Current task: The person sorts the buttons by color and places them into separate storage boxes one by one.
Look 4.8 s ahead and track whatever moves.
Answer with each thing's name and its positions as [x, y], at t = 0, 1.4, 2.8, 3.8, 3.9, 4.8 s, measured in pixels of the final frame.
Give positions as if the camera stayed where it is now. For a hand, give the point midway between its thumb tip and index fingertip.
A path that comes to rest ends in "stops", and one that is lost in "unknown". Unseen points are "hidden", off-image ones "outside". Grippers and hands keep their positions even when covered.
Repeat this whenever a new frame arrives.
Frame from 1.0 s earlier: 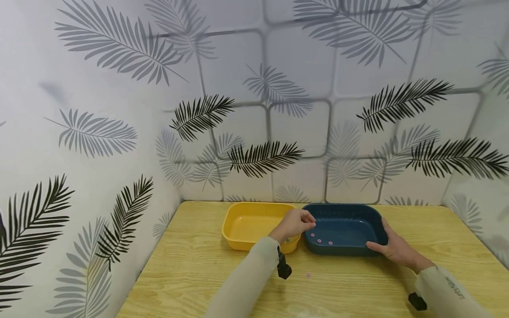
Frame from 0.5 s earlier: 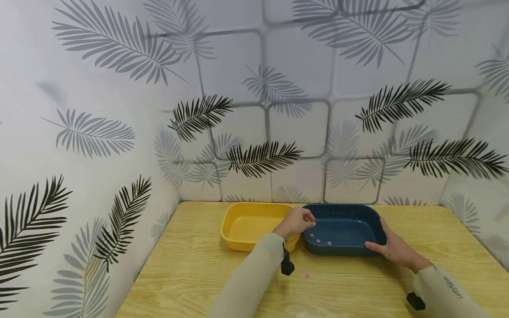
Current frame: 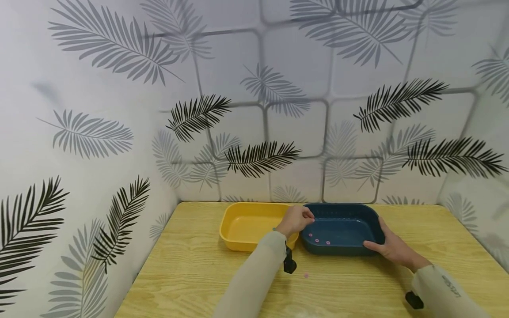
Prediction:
left hand: [311, 216] [309, 222] [304, 268] stops

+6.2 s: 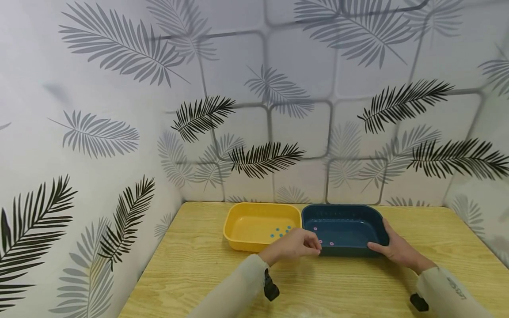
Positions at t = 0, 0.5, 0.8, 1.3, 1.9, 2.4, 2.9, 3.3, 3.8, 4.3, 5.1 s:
small pink button: [320, 253] [321, 241] [321, 236] [320, 234] [321, 230] [325, 226] [325, 225] [325, 224] [327, 224] [323, 227] [323, 227]
left hand: [316, 245] [317, 234] [318, 230] [318, 228] [318, 224] [321, 220] [322, 220] [322, 218] [324, 219] [323, 215] [298, 224]

